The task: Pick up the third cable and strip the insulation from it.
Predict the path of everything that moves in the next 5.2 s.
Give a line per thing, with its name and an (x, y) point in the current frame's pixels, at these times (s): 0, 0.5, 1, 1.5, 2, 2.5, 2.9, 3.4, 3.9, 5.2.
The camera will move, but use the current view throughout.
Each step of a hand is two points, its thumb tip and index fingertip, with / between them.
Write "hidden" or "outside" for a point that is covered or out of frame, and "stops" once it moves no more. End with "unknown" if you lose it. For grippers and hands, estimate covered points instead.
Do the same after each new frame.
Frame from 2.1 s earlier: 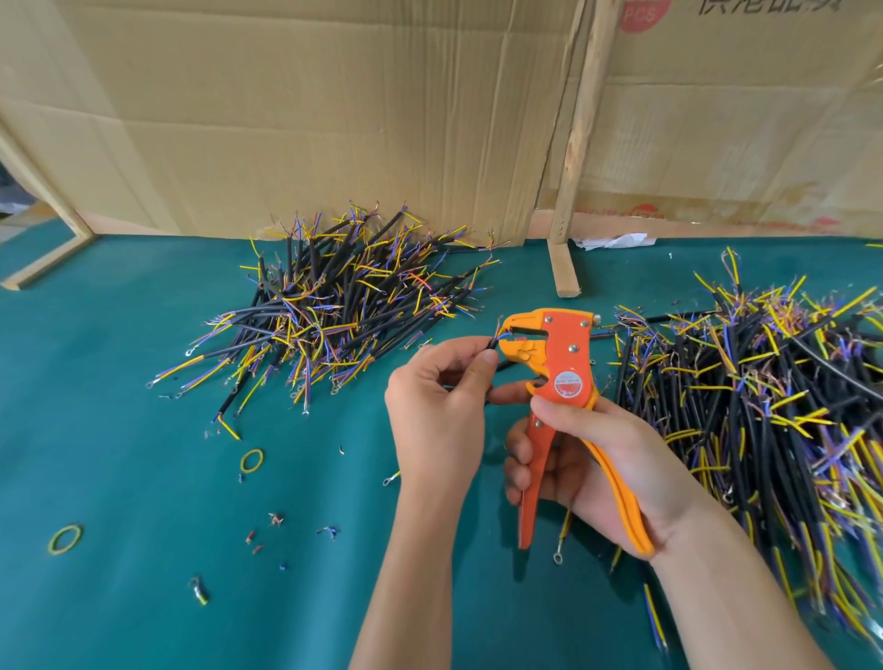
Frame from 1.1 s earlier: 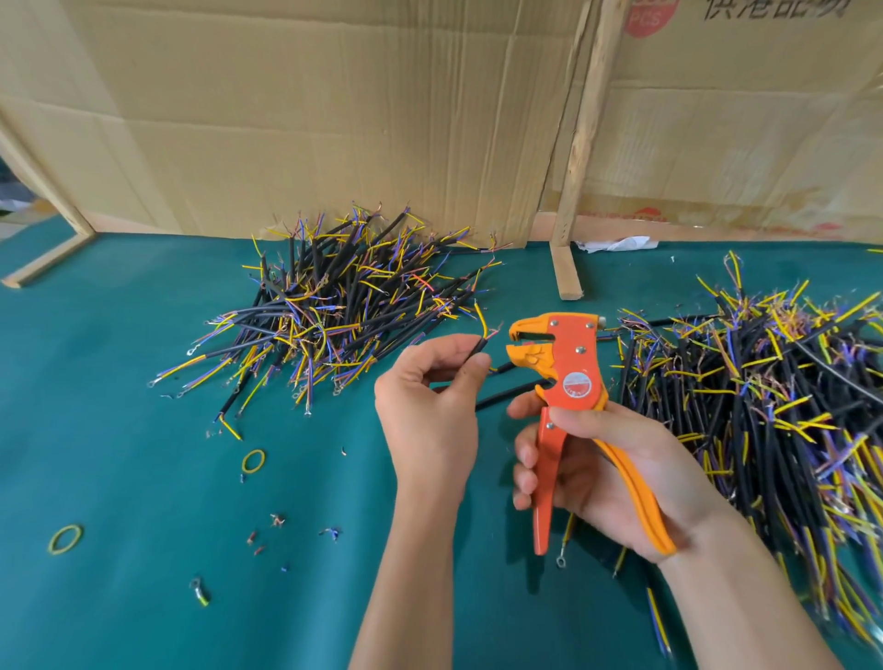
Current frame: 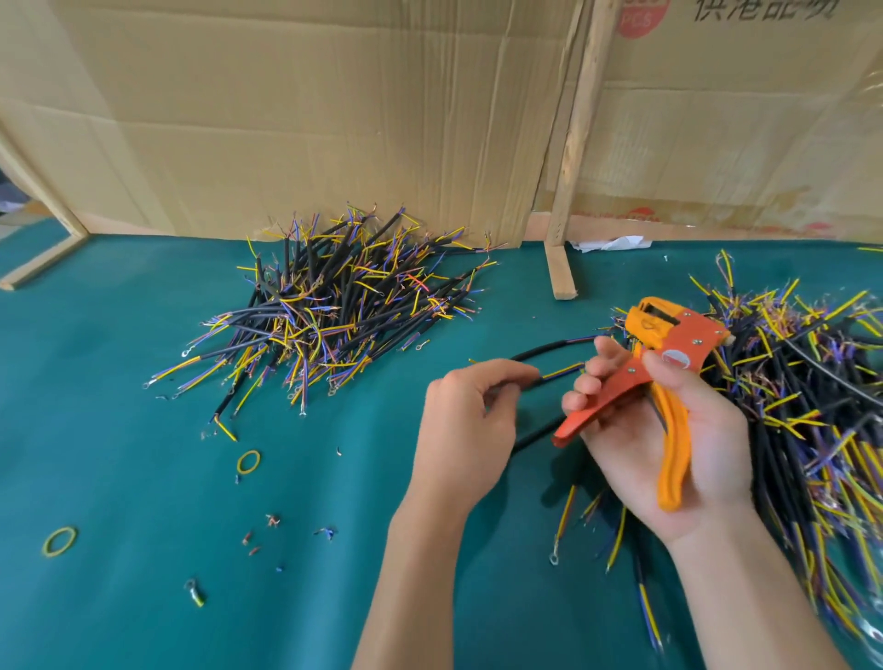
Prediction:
orange wire stripper: (666, 365) (622, 374) (622, 365) (623, 364) (516, 408) (563, 383) (565, 386) (573, 376) (564, 385) (575, 383)
black cable with yellow and purple wires: (504, 391) (458, 362) (473, 378) (490, 387) (379, 369) (409, 388) (428, 379) (473, 380) (471, 390) (463, 435)
left hand: (513, 391)/(542, 376) (437, 372)/(453, 358) (447, 394)/(465, 383) (469, 399)/(481, 388) (337, 327)/(348, 315) (404, 335)/(402, 330) (445, 351)/(454, 347) (482, 371)/(499, 366) (522, 359)/(485, 384) (502, 360)/(496, 385)
right hand: (633, 355)/(586, 341) (587, 410)/(570, 359) (601, 426)/(561, 345) (603, 427)/(564, 345) (535, 494)/(450, 429) (560, 451)/(498, 385) (546, 406)/(501, 371) (527, 411)/(502, 362) (526, 427)/(509, 401) (532, 426)/(504, 371)

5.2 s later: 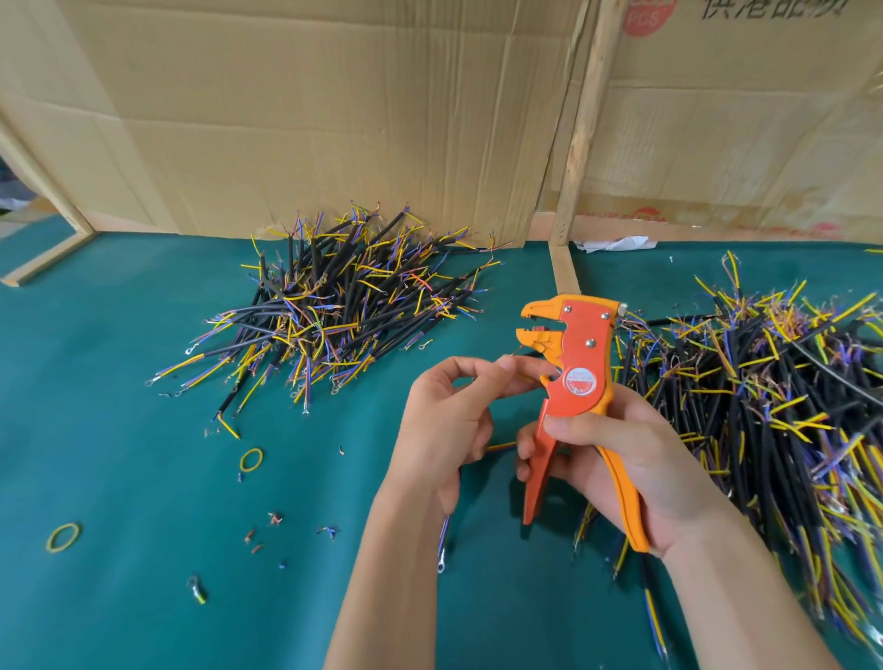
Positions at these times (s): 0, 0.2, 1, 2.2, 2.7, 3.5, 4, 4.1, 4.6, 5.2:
orange wire stripper: (579, 384) (575, 387) (576, 389) (585, 380) (563, 395) (566, 391) (577, 376) (570, 380) (547, 395) (553, 396)
black cable with yellow and purple wires: (466, 435) (466, 437) (459, 441) (446, 379) (434, 379) (447, 380) (428, 377) (427, 376) (430, 377) (436, 379)
left hand: (505, 360)/(499, 385) (504, 369)/(517, 381) (500, 395)/(485, 384) (458, 358)/(473, 359) (443, 357)/(470, 350) (463, 359)/(488, 352) (441, 354)/(465, 346) (441, 354)/(463, 345) (441, 356)/(465, 348) (450, 358)/(474, 350)
right hand: (535, 427)/(508, 371) (532, 429)/(506, 374) (537, 428)/(502, 375) (557, 410)/(516, 360) (532, 433)/(494, 390) (516, 401)/(485, 397) (549, 416)/(522, 368) (544, 409)/(514, 365) (503, 457)/(479, 416) (495, 442)/(516, 448)

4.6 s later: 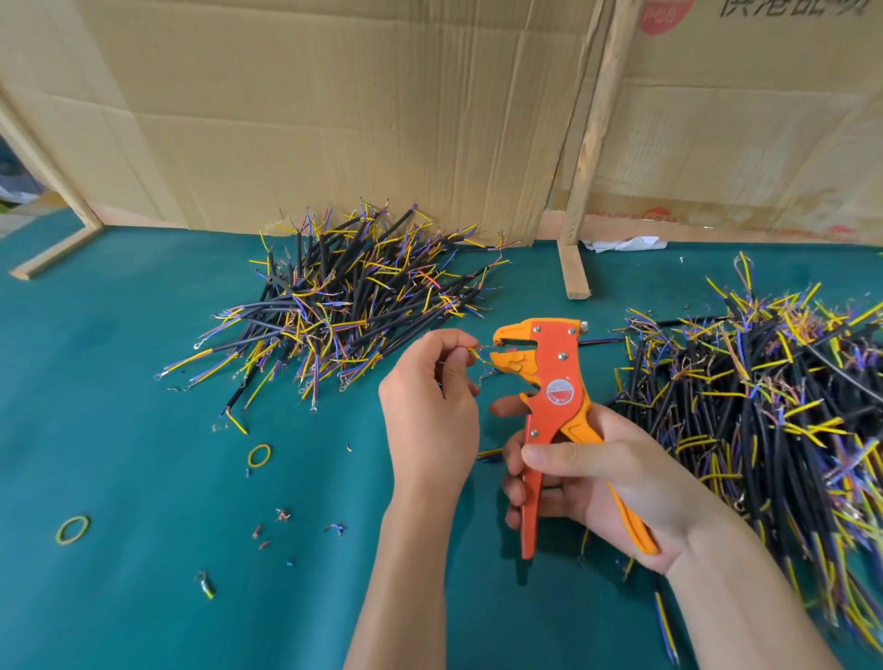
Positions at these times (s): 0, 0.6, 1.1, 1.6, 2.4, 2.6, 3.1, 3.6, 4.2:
orange wire stripper: (559, 395) (566, 396) (594, 371) (552, 393) (550, 391) (558, 389) (654, 366) (633, 367) (674, 362)
black cable with yellow and purple wires: (440, 376) (445, 378) (437, 374) (440, 376) (452, 378) (454, 379) (539, 392) hidden hidden
curved black cable with colored wires: (497, 372) (497, 372) (497, 372) (497, 372) (497, 372) (497, 372) (497, 372) (497, 372) (600, 350)
left hand: (451, 354)/(475, 347) (459, 357)/(485, 348) (453, 350)/(472, 344) (453, 346)/(469, 347) (468, 348)/(486, 349) (473, 350)/(489, 351) (503, 402)/(526, 382) (488, 397)/(491, 367) (572, 429)/(590, 420)
right hand: (515, 457)/(489, 415) (507, 442)/(527, 448) (528, 414)/(537, 401) (506, 467)/(494, 426) (486, 449)/(501, 436) (491, 421)/(519, 436) (587, 367)/(595, 373) (587, 391)/(569, 360) (607, 398)/(617, 361)

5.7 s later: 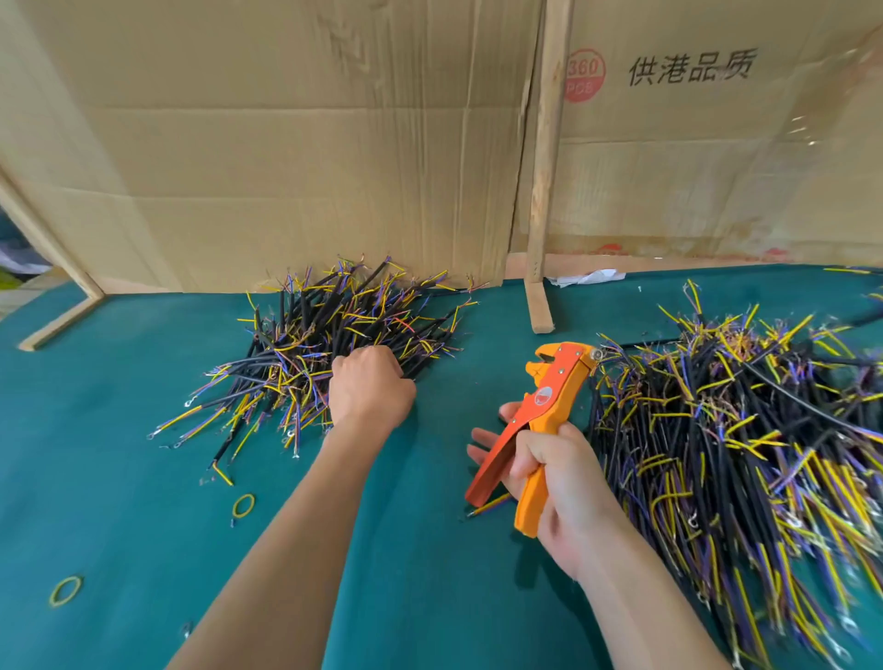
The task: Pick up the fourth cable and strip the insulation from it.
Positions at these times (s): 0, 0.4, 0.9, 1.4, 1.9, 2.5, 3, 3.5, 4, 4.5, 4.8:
orange wire stripper: (546, 403) (602, 391) (556, 397) (574, 392) (559, 397) (532, 424) (539, 420) (546, 413) (536, 422) (603, 398) (598, 395)
black cable with yellow and purple wires: (379, 362) (445, 403) (482, 428) (453, 417) (445, 418) (409, 416) (416, 415) (408, 417) (415, 422) (489, 404) (513, 492)
black cable with yellow and purple wires: hidden (430, 370) (471, 393) stops
left hand: (397, 381)/(395, 375) (455, 405)/(468, 381) (465, 414)/(423, 340) (477, 408)/(500, 405) (472, 404)/(489, 405) (452, 386)/(462, 400) (456, 387)/(466, 398) (452, 392)/(457, 385) (460, 399)/(467, 386) (486, 413)/(502, 398) (457, 420)/(464, 382)
right hand: (516, 468)/(499, 423) (562, 451)/(549, 394) (548, 477)/(496, 411) (563, 472)/(506, 384) (546, 473)/(495, 392) (494, 474)/(472, 459) (481, 441)/(522, 469) (496, 456)/(498, 448) (484, 465)/(497, 468) (551, 388)/(571, 435) (545, 411)/(538, 398)

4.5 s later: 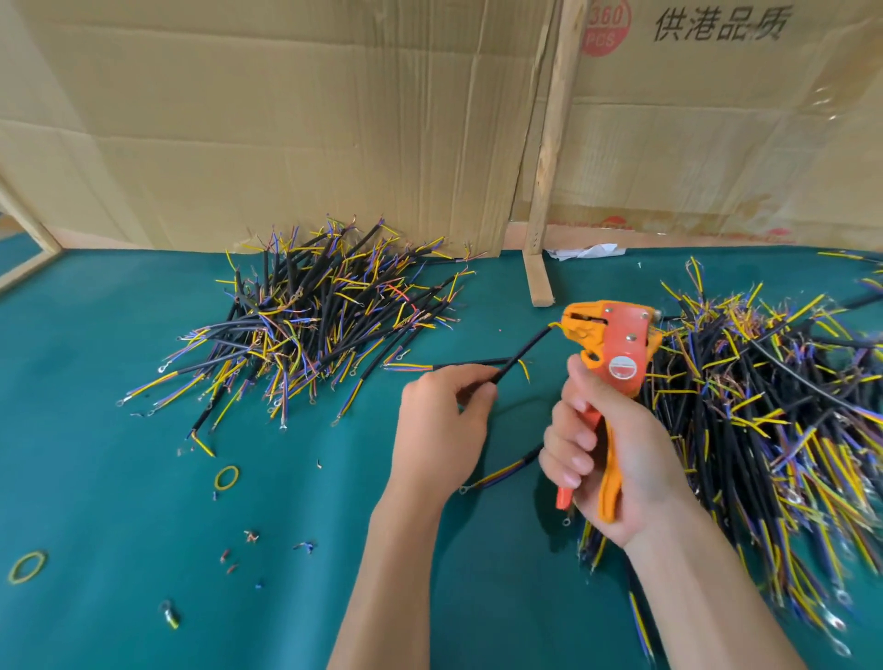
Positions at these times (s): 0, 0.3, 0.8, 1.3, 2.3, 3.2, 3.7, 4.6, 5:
orange wire stripper: (620, 372) (618, 367) (624, 369) (645, 362) (674, 363) (575, 374) (643, 365) (623, 365) (586, 375)
black cable with yellow and purple wires: (499, 374) (523, 467) hidden hidden hidden hidden hidden hidden hidden
black cable with yellow and purple wires: (476, 363) (476, 363) (456, 375) (516, 377) (515, 367) (439, 389) (513, 366) (462, 390) (433, 381)
left hand: (487, 385)/(504, 371) (455, 392)/(463, 354) (444, 379)/(446, 371) (476, 388)/(480, 370) (403, 362)/(391, 365) (368, 351)/(382, 344) (412, 359)/(398, 330) (490, 366)/(501, 383) (451, 353)/(468, 362)
right hand: (564, 359)/(583, 409) (562, 382)/(551, 370) (563, 399)/(548, 358) (600, 397)/(565, 337) (628, 387)/(591, 329) (534, 420)/(497, 377) (599, 394)/(564, 345) (579, 398)/(544, 352) (543, 394)/(499, 380)

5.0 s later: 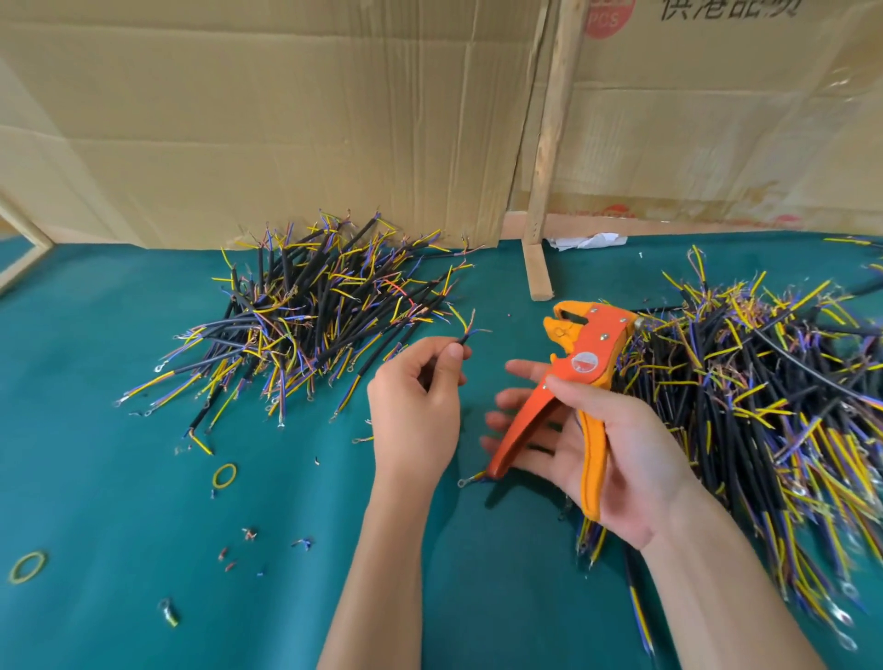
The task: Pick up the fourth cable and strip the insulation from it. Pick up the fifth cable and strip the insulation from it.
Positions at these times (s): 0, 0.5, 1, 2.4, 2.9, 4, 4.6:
orange wire stripper: (584, 367) (542, 384) (573, 365) (601, 363) (563, 369) (591, 365) (604, 357)
black cable with yellow and purple wires: (426, 376) (434, 374) (434, 377) (476, 390) hidden hidden hidden
black cable with yellow and purple wires: (379, 354) (379, 354) (379, 354) (379, 354) (371, 360) (505, 340) (520, 368)
left hand: (447, 348)/(464, 356) (452, 351)/(470, 358) (457, 353)/(471, 354) (483, 374)/(490, 351) (378, 401)/(384, 382) (481, 379)/(481, 387) (495, 410)/(501, 395)
right hand: (539, 388)/(496, 374) (497, 415)/(471, 419) (530, 373)/(509, 375) (542, 379)/(509, 359) (521, 389)/(507, 366) (554, 393)/(533, 362) (576, 396)/(535, 350)

